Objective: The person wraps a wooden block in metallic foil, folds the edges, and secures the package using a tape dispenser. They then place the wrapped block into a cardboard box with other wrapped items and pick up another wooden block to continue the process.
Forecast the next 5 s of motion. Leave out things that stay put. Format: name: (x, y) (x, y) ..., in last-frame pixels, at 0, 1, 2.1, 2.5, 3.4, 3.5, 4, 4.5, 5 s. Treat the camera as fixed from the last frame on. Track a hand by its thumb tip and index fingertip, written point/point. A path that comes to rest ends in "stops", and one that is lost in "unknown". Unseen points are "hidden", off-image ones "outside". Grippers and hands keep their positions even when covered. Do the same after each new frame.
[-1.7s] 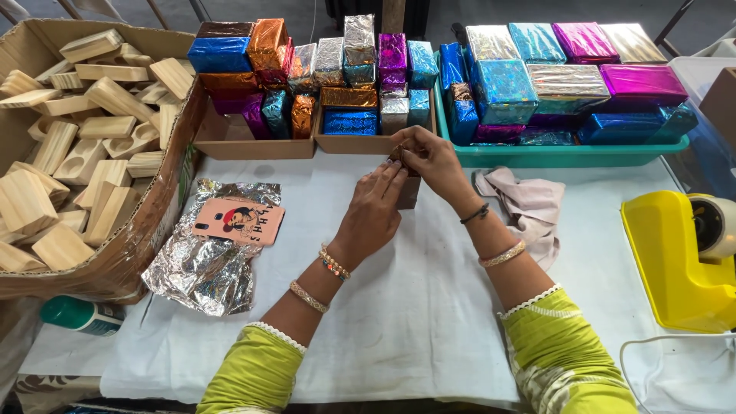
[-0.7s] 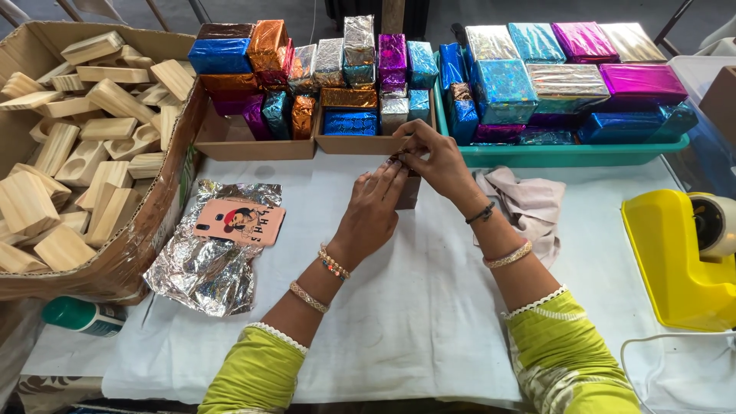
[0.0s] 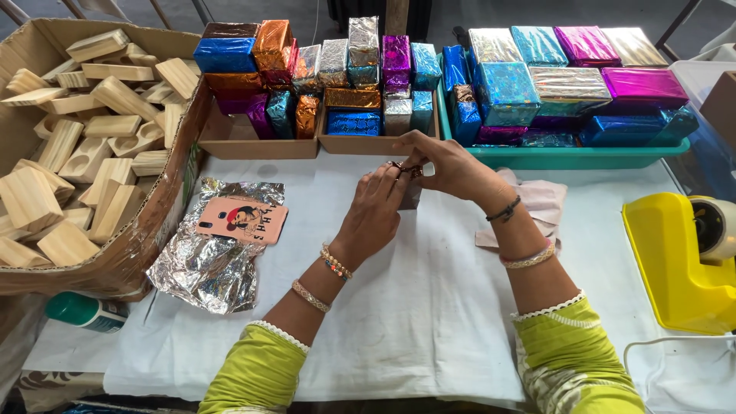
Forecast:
left hand: (389, 205)/(405, 170) (393, 203)/(403, 166) (394, 203)/(402, 168) (393, 202)/(403, 169) (389, 203)/(396, 166) (387, 205)/(396, 165) (364, 193)/(369, 170) (399, 189)/(409, 159) (403, 190)/(413, 169)
right hand: (412, 183)/(398, 146) (409, 179)/(408, 163) (414, 175)/(413, 166) (413, 146)/(414, 135) (407, 171)/(406, 159) (408, 171)/(406, 160) (408, 166)/(405, 156) (414, 161)/(410, 136) (422, 161)/(419, 128)

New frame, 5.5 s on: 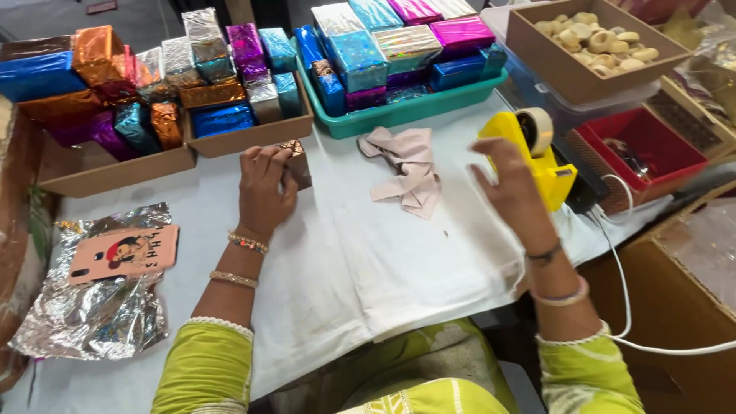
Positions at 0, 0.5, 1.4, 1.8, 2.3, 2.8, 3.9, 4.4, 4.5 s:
piece of clear tape: hidden hidden (570, 166) (575, 179) (577, 182) (573, 187) (310, 137) (291, 147) (292, 146)
right hand: (471, 167)/(474, 148) (567, 159)/(575, 159) (578, 156)/(582, 150) (576, 173)/(590, 165) (574, 179)/(595, 170) (573, 181)/(588, 185) (315, 140)/(315, 126) (289, 146)/(287, 125) (291, 148)/(289, 124)

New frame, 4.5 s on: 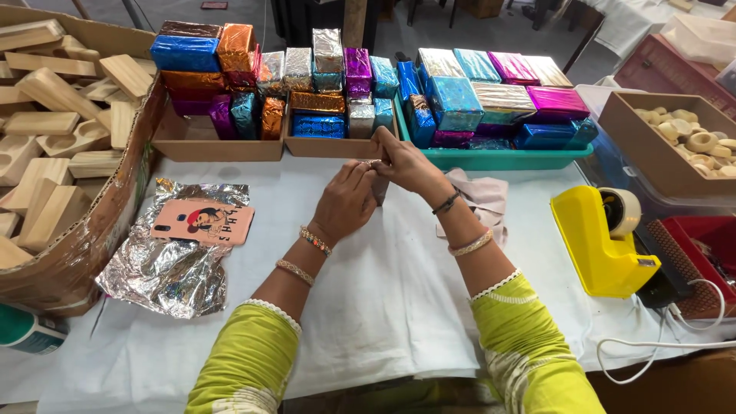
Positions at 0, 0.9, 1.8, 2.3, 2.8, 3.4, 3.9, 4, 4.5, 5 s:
right hand: (373, 164)/(378, 143) (387, 158)/(395, 158) (370, 167)/(374, 150) (381, 168)/(385, 161) (393, 163)/(396, 162) (387, 167)/(398, 162) (381, 158)/(391, 147) (381, 154)/(389, 146) (380, 164)/(385, 159) (383, 170)/(387, 165)

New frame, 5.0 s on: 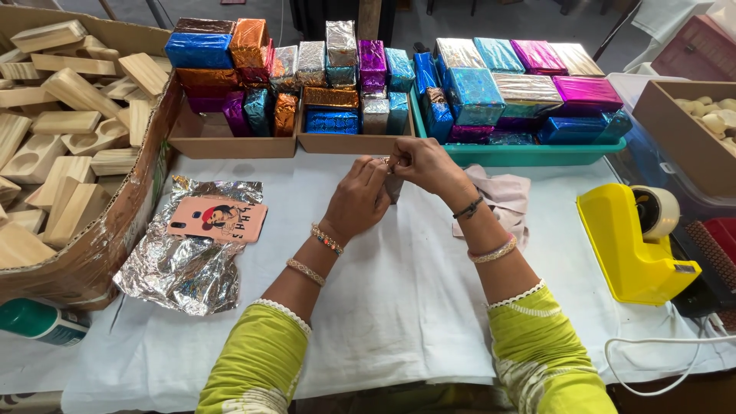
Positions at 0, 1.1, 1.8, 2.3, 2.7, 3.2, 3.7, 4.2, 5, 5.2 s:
bronze foil-wrapped block: (393, 181) (387, 176) (388, 161) (382, 163) (370, 170) (370, 178) (320, 125) (320, 120) stops
left hand: (382, 187)/(388, 168) (378, 187)/(386, 161) (378, 182)/(392, 166) (362, 159)/(352, 136) (364, 167)/(352, 148) (350, 166)/(340, 159) (301, 123)/(288, 122) (318, 118)/(290, 110) (333, 144)/(307, 112) (331, 158)/(317, 135)
right hand: (396, 165)/(401, 160) (419, 173)/(399, 156) (413, 143)/(394, 139) (393, 156)/(394, 130) (385, 175)/(374, 150) (387, 181)/(374, 158) (390, 176)/(377, 170) (388, 181)/(376, 174) stops

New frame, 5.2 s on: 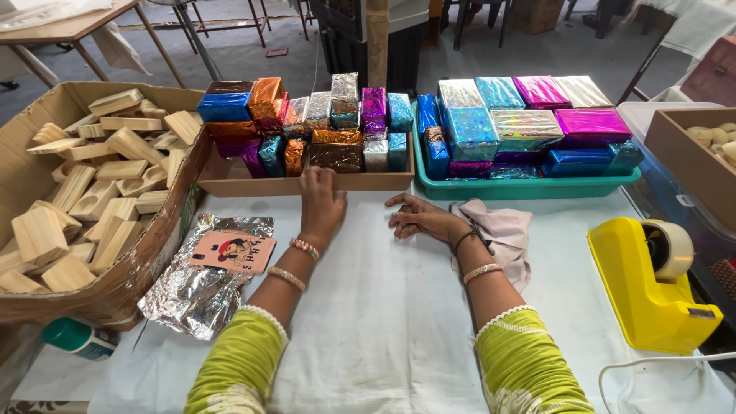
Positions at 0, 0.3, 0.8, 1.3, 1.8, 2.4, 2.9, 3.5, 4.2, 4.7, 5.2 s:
bronze foil-wrapped block: (336, 158) (336, 158) (336, 158) (336, 158) (339, 157) (326, 149) (201, 150) (228, 143) (228, 149) stops
left hand: (345, 193)/(331, 173) (348, 247)/(341, 222) (313, 285)/(309, 251) (325, 211)/(318, 196) (319, 169)/(334, 140) (318, 162)/(319, 130) (199, 135)/(210, 124) (234, 161)/(247, 130) (236, 121)/(241, 120) (329, 150)/(330, 147) (348, 172)/(345, 154)

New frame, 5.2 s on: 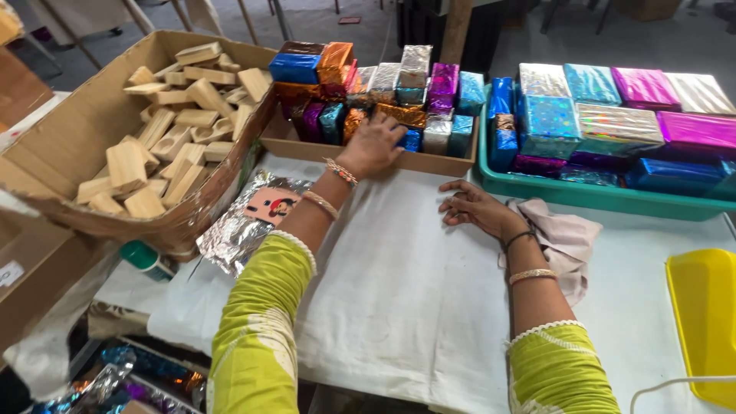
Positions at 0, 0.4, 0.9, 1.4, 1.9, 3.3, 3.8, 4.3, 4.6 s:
wooden block with swivel lid: (127, 166) (127, 166) (121, 161) (108, 168) (124, 174) (432, 216) (430, 210) (422, 208) (431, 225)
pale pink cloth: (563, 243) (563, 243) (563, 243) (563, 243) (563, 243) (502, 258) (446, 267) (450, 261) (472, 235)
left hand: (402, 151)/(402, 132) (196, 134)/(186, 133) (154, 169)/(138, 139) (137, 178)/(115, 137) (150, 190)/(135, 165) (421, 238)/(416, 199) (423, 239)/(418, 186) (424, 237)/(419, 191) (423, 247)/(426, 215)
right hand: (450, 198)/(441, 192) (449, 201)/(440, 195) (449, 206)/(441, 199) (445, 206)/(437, 200) (443, 209)/(436, 202) (466, 206)/(470, 193) (412, 213)/(419, 214) (427, 218)/(439, 218) (497, 177)/(493, 193)

